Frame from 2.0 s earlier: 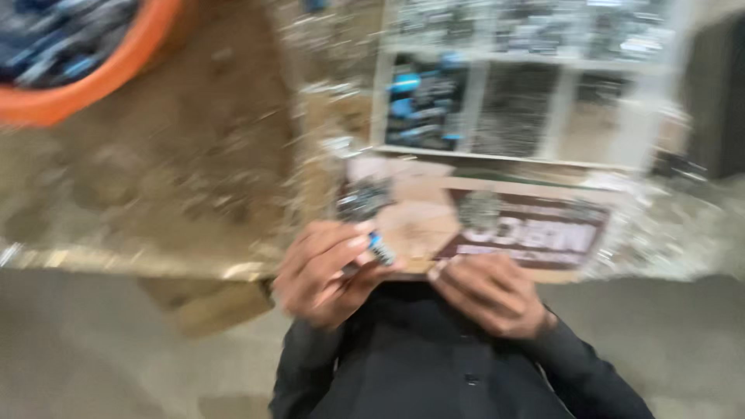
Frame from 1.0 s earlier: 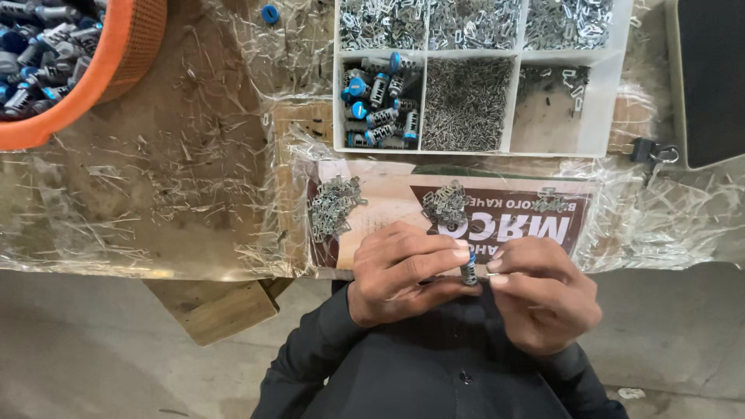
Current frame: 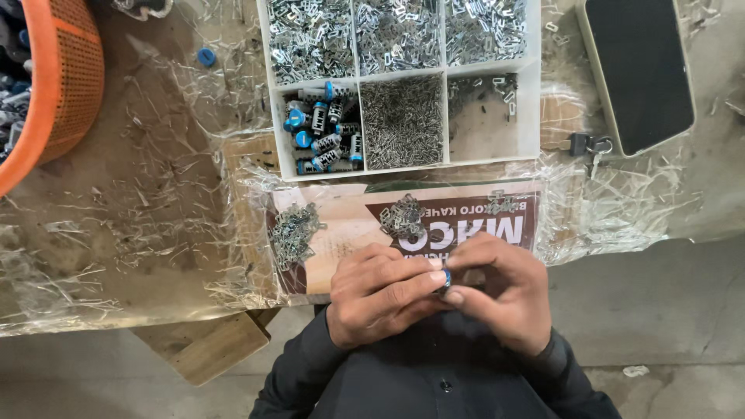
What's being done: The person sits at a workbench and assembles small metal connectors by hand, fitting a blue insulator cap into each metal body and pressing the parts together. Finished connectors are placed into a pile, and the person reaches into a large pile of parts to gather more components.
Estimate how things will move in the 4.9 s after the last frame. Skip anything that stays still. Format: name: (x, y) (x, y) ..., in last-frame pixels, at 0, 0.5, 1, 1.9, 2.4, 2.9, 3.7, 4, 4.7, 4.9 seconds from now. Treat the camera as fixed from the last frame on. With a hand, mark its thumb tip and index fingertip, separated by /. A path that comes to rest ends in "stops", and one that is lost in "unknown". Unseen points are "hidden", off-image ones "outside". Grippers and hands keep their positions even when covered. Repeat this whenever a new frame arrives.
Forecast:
grey lock cylinder with blue cap: (445, 280) (388, 258) (410, 275) (452, 288) (459, 277) (457, 273) (460, 284) (461, 292) (457, 290) (465, 295)
left hand: (446, 300)/(438, 273) (405, 276)/(374, 249) (426, 296)/(398, 264) (453, 304)/(445, 272) (456, 296)/(456, 267) (464, 295)/(452, 259) (466, 305)/(451, 270) (467, 311)/(455, 278) (456, 311)/(451, 277) (460, 311)/(456, 280)
right hand: (457, 296)/(459, 276) (461, 274)/(473, 251) (478, 303)/(473, 292) (462, 288)/(477, 288) (472, 278)/(475, 256) (456, 261)/(479, 216) (467, 288)/(475, 256) (468, 300)/(462, 280) (473, 293)/(477, 281) (481, 295)/(475, 256)

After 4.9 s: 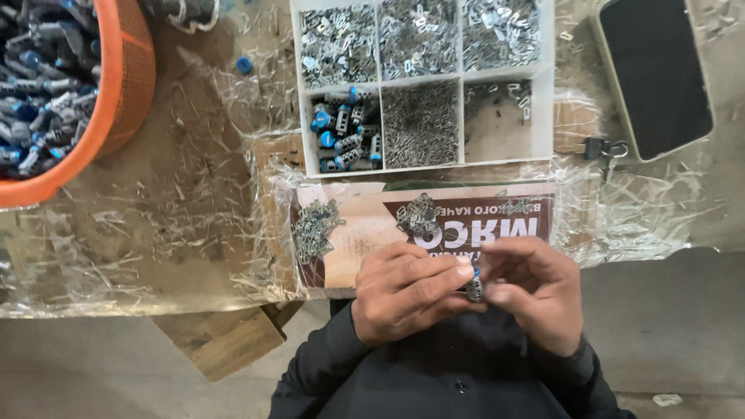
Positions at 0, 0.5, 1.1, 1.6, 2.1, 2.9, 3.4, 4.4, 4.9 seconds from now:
grey lock cylinder with blue cap: (475, 285) (464, 250) (488, 224) (455, 231) (396, 232) (423, 233) (436, 240) (418, 245) (441, 259)
black-headed keys on a ring: (604, 150) (604, 145) (515, 224) (498, 218) (449, 238) (470, 225) (475, 229) (504, 239) (477, 251)
left hand: (470, 302)/(465, 269) (456, 254)/(465, 235) (478, 233)/(487, 213) (428, 237)/(445, 223) (400, 221)/(403, 207) (430, 247)/(422, 213) (439, 253)/(431, 217) (411, 255)/(417, 237) (439, 267)/(436, 247)
right hand: (493, 292)/(487, 253) (612, 165)/(631, 137) (521, 240)/(534, 220) (497, 230)/(499, 209) (440, 263)/(442, 237) (461, 238)/(469, 213) (459, 254)/(468, 214) (507, 247)/(507, 241) (477, 250)/(475, 248)

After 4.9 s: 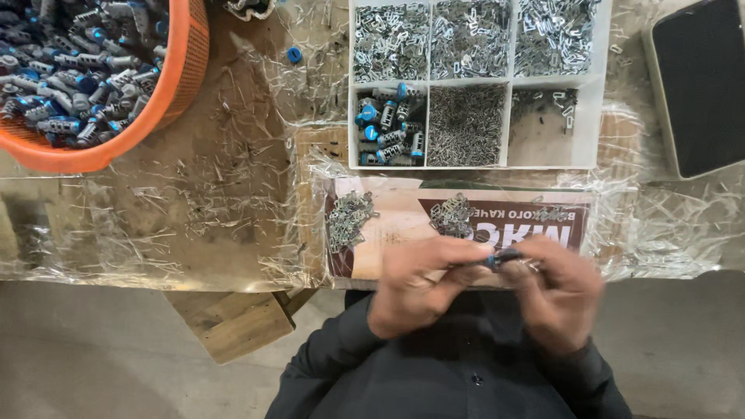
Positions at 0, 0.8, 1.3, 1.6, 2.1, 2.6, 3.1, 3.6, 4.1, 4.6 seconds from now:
grey lock cylinder with blue cap: (483, 262) (450, 236) (483, 265) (487, 270) (489, 264) (414, 234) (417, 238) (420, 243) (432, 259) (456, 271)
black-headed keys on a ring: (513, 258) (539, 248) (533, 244) stops
left hand: (480, 269)/(480, 249) (444, 247)/(449, 223) (480, 275)/(488, 241) (480, 282)/(493, 245) (483, 279)/(491, 238) (418, 239)/(405, 211) (424, 247)/(409, 216) (422, 250)/(414, 222) (436, 268)/(429, 238) (451, 279)/(451, 257)
right hand: (514, 257)/(512, 255) (535, 244)/(549, 241) (503, 281)/(509, 259) (500, 282)/(497, 270) (520, 282)/(537, 271) (498, 269)/(506, 252) (447, 288)/(461, 251) (444, 288)/(462, 256) (469, 306)/(464, 298) (477, 289)/(486, 289)

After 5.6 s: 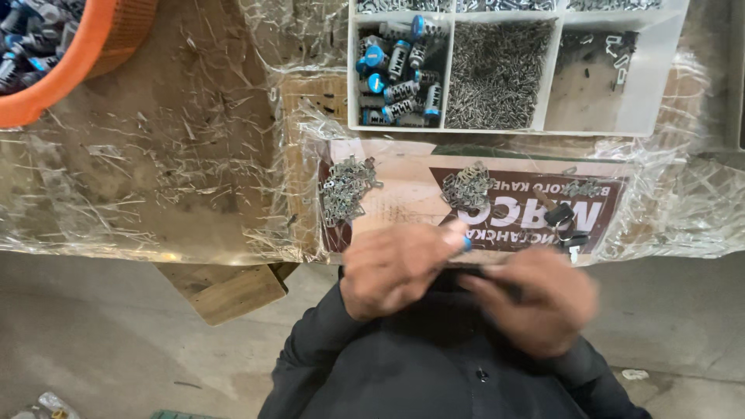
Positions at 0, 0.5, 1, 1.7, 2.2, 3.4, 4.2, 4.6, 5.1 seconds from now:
grey lock cylinder with blue cap: (461, 244) (416, 221) (429, 232) (491, 259) (493, 233) (506, 249) (486, 252) hidden hidden
black-headed keys on a ring: (566, 226) (566, 226) (566, 226) (566, 226) (566, 226) (559, 243) (521, 248) hidden hidden
left hand: (443, 251)/(455, 235) (405, 232)/(410, 214) (419, 235)/(425, 224) (480, 261)/(486, 253) (477, 251)/(490, 238) (513, 260)/(519, 237) (475, 265)/(470, 245) (431, 233)/(398, 195) (435, 223)/(411, 201)
right hand: (470, 275)/(495, 258) (432, 265)/(460, 217) (451, 271)/(458, 245) (495, 268)/(517, 269) (497, 235)/(514, 233) (571, 247)/(584, 233) (524, 259)/(524, 238) (655, 227)/(667, 200) (542, 270)/(555, 261)

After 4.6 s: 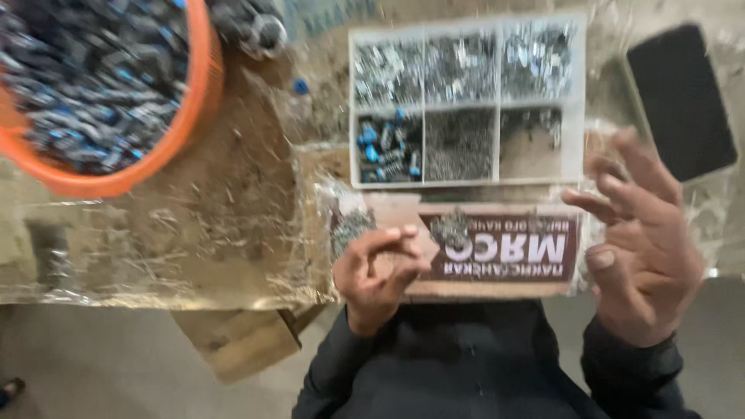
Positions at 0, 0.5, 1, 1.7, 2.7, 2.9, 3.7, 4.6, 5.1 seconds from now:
left hand: (420, 263)/(391, 233) (422, 254)/(400, 236) (475, 275)/(473, 253) (498, 314)/(478, 260) (442, 301)/(424, 267) (415, 292)/(382, 255) (498, 256)/(483, 212) (379, 188)/(385, 161) (401, 149)/(405, 143)
right hand: (571, 240)/(575, 219) (522, 296)/(529, 285) (514, 299)/(531, 274) (507, 304)/(543, 272) (527, 295)/(553, 272) (526, 298)/(544, 275) (499, 288)/(501, 280) (572, 288)/(585, 274) (523, 266)/(534, 247)

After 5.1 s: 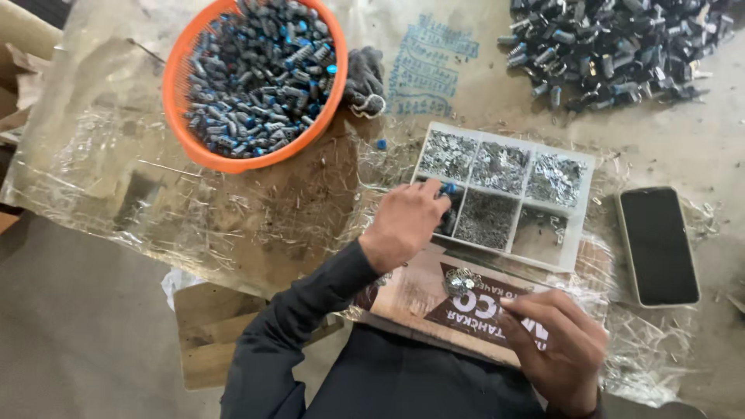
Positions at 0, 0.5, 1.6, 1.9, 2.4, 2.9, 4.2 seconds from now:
grey lock cylinder with blue cap: (446, 192) (514, 255) (482, 189) (479, 185) (482, 188) (484, 198) (478, 183)
left hand: (435, 211)/(439, 207) (495, 279)/(514, 259) (483, 206)/(481, 173) (479, 202)/(478, 170) (480, 205)/(480, 173) (484, 205)/(487, 173) (478, 200)/(474, 167)
right hand: (502, 312)/(512, 299) (515, 264)/(520, 247) (502, 199)/(502, 188) (495, 194)/(498, 191) (491, 197)/(493, 197) (491, 213)/(498, 194) (490, 193)/(495, 203)

